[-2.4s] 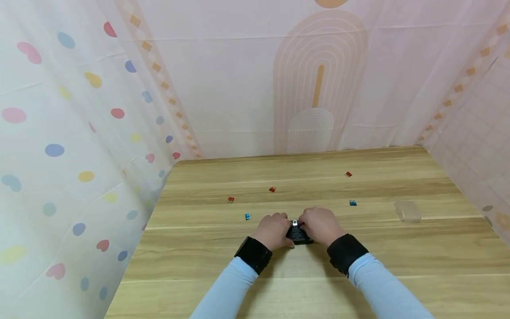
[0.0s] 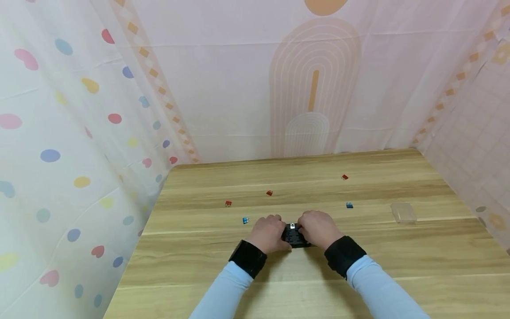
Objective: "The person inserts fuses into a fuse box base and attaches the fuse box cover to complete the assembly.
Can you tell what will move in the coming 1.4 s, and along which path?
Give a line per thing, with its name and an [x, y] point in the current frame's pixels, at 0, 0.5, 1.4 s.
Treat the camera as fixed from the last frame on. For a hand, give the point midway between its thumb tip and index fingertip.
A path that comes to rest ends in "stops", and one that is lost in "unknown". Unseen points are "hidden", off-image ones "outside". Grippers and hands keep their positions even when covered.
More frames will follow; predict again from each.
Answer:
left hand: [275, 241] [269, 238] [267, 232]
right hand: [288, 230] [291, 223] [326, 210]

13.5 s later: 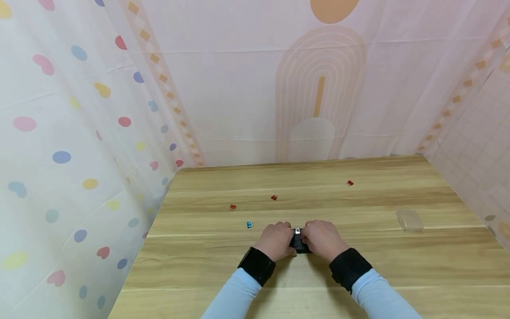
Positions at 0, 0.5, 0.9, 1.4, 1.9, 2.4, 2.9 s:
right hand: [292, 240] [293, 240] [293, 241] [293, 241] [293, 241] [293, 236] [310, 215]

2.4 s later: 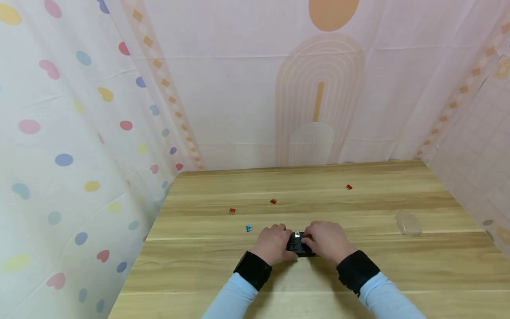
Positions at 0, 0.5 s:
right hand: [293, 240] [309, 218]

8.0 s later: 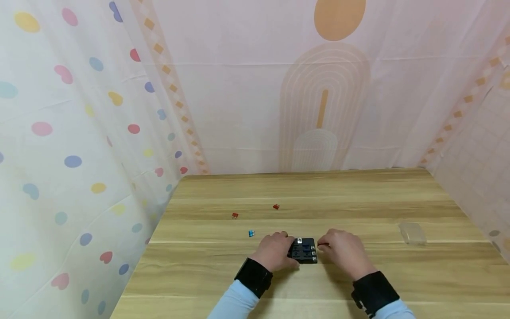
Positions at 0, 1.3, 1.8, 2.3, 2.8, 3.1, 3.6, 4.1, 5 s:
small red blade fuse: [321, 245] [309, 253] [308, 255] [306, 255] hidden hidden hidden hidden hidden
right hand: [307, 245] [296, 253] stops

